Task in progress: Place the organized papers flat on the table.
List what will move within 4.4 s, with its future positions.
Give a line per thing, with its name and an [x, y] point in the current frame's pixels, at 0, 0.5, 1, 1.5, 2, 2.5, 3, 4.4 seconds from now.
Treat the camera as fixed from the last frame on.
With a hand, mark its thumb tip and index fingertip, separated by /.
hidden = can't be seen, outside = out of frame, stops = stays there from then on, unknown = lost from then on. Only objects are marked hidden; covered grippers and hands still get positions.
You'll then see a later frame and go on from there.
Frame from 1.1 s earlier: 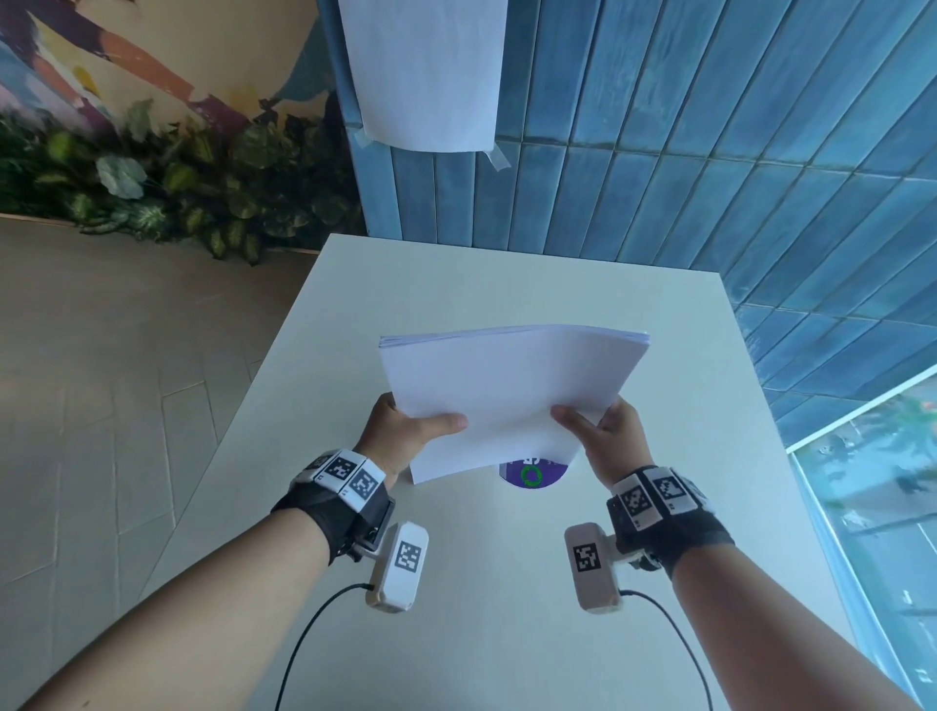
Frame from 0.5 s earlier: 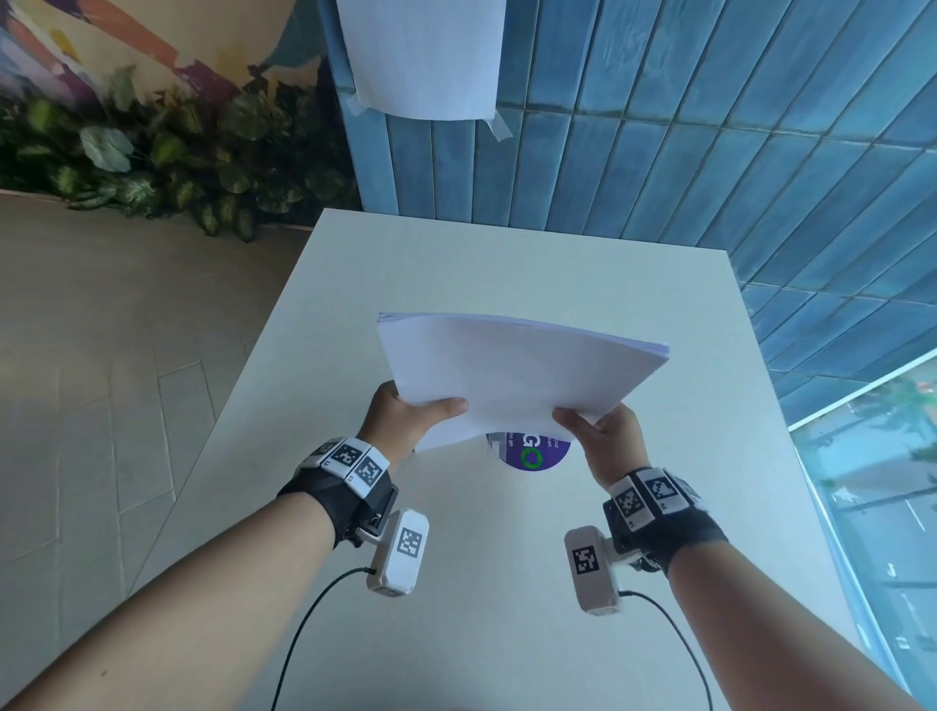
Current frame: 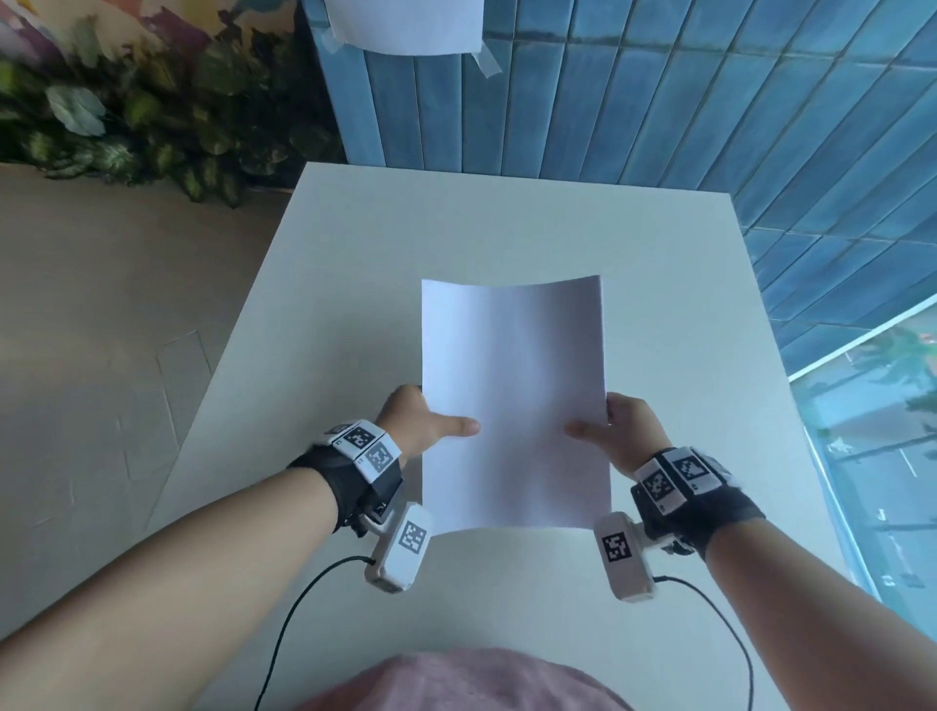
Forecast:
stack of white paper: [514, 405] [519, 426] stops
left hand: [485, 426]/[443, 416] [486, 432]/[433, 394] [486, 435]/[428, 395] [483, 435]/[428, 400] [460, 416]/[426, 408] [434, 420]/[432, 406] [434, 378]/[441, 368] [448, 545]/[421, 480]
right hand: [566, 429]/[575, 425] [565, 441]/[586, 420] [557, 439]/[596, 408] [559, 441]/[596, 415] [585, 420]/[586, 430] [599, 424]/[580, 420] [600, 375]/[600, 370] [575, 555]/[607, 492]

